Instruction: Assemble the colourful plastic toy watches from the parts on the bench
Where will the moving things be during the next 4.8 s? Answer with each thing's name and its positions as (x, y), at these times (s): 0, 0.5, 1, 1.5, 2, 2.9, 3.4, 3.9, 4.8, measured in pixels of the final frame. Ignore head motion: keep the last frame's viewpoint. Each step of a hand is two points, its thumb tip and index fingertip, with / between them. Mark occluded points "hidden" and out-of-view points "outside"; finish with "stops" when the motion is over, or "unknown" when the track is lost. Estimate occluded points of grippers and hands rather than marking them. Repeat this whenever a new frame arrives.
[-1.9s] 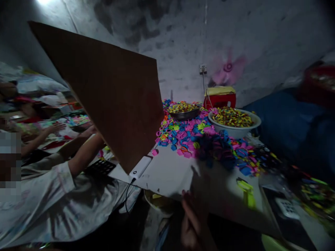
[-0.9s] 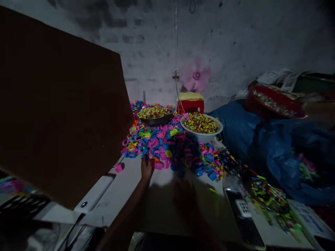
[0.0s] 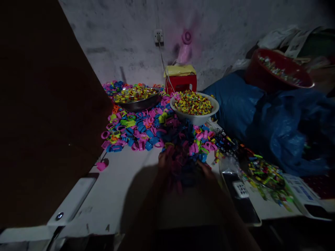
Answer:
pink plastic watch case: hidden hidden hidden hidden hidden hidden (161, 212) outside outside
small yellow insert: hidden hidden hidden hidden (185, 235) (184, 246) hidden hidden hidden
bunch of colourful watch cases: (182, 166) (189, 178) (184, 189) stops
left hand: (172, 152)/(172, 153) (171, 169)/(171, 169) (158, 194)/(163, 195) (160, 217)/(159, 199) (182, 247)/(184, 233) (155, 230)/(146, 220) (167, 221)/(162, 202) outside/(170, 227) outside
right hand: (198, 170)/(197, 161) (216, 182)/(211, 174) (208, 175)/(207, 173) (200, 197)/(193, 188) outside/(179, 241) outside/(180, 241) (183, 249)/(178, 241) outside outside

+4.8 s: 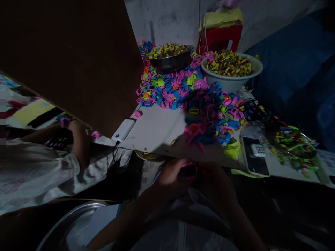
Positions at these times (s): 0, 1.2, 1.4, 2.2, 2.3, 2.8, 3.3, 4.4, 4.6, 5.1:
pink plastic watch case: (187, 170) (151, 136) (152, 133) (149, 132) stops
pink plastic watch case: hidden hidden hidden hidden hidden (197, 156) (192, 163) (189, 165) (185, 171) (154, 137)
small yellow insert: hidden hidden hidden (240, 123) (240, 127) hidden hidden hidden hidden (162, 136)
left hand: (195, 180)/(194, 161) (154, 139)/(149, 133) (157, 137)/(151, 128) (186, 148)/(186, 138) (189, 148)/(189, 138) (201, 168)/(201, 148) (203, 176)/(188, 157) (198, 171)/(193, 158) (193, 173)/(192, 169) (157, 137)/(157, 138)
right hand: (204, 171)/(198, 168) (232, 152)/(237, 145) (217, 147)/(221, 139) (237, 128)/(242, 126) (238, 130)/(240, 127) (200, 161)/(199, 156) (210, 164)/(205, 161) (202, 174)/(197, 167) (197, 178)/(196, 180) (215, 143)/(225, 135)

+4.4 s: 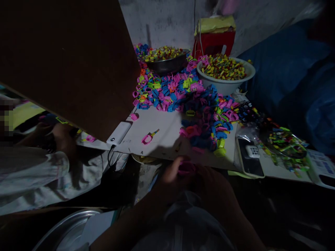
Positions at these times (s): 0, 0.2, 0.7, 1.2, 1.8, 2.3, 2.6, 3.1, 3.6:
pink plastic watch case: (186, 169) (183, 175) (151, 140) (143, 136) stops
blue plastic watch case: hidden hidden hidden hidden (185, 141) (186, 157) (188, 162) (185, 164) hidden
small yellow insert: hidden hidden (159, 139) (152, 133) stops
left hand: (195, 175)/(190, 162) (191, 177)/(189, 173) (154, 140)/(154, 141) (172, 144)/(171, 138) (188, 146)/(187, 143) (194, 160)/(193, 150) (197, 172)/(193, 153) (192, 172)/(190, 157) unknown
right hand: (200, 178)/(195, 171) (195, 181)/(193, 184) (211, 145)/(222, 137) (225, 130)/(225, 127) (216, 151)/(216, 151) (204, 165)/(197, 156) (206, 164)/(202, 161) (203, 170)/(198, 168) (191, 168)/(187, 160)

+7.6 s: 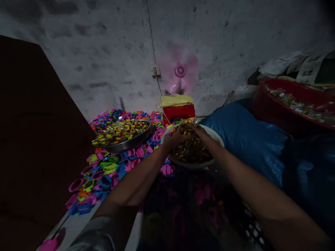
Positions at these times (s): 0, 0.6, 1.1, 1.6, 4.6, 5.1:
handful of yellow and red parts: (186, 131) (225, 186) outside outside outside outside
handful of yellow and red parts: hidden hidden hidden hidden (199, 137) outside
left hand: (195, 138)/(185, 126) (245, 233)/(218, 170) outside outside (196, 142)/(198, 136) unknown

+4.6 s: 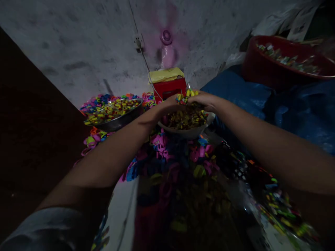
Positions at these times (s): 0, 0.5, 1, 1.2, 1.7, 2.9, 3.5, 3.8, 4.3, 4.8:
handful of yellow and red parts: (187, 98) (209, 181) (213, 217) (205, 223) (194, 233) (206, 249) stops
right hand: (188, 104)/(183, 97) (210, 186)/(205, 166) (210, 211)/(207, 186) (207, 217)/(203, 191) (206, 222)/(197, 208) (235, 240)/(232, 229) outside outside outside outside

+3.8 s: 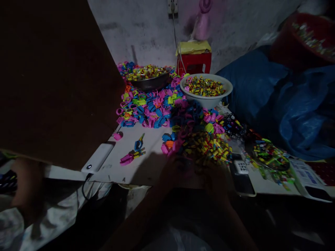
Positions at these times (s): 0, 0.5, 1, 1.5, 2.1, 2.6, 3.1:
blue plastic watch case: (180, 165) (177, 166) (181, 175) (181, 181) (179, 187) (138, 166) (134, 163)
left hand: (189, 173)/(186, 167) (178, 169)/(176, 163) (188, 187)/(186, 168) (188, 191)/(187, 173) (186, 196)/(184, 183) (143, 169)/(139, 160) (185, 176)/(183, 174)
right hand: (204, 176)/(200, 171) (200, 166)/(197, 162) (198, 178)/(195, 172) (200, 183)/(195, 179) (191, 194)/(188, 191) (206, 179)/(199, 173) (202, 180)/(198, 174)

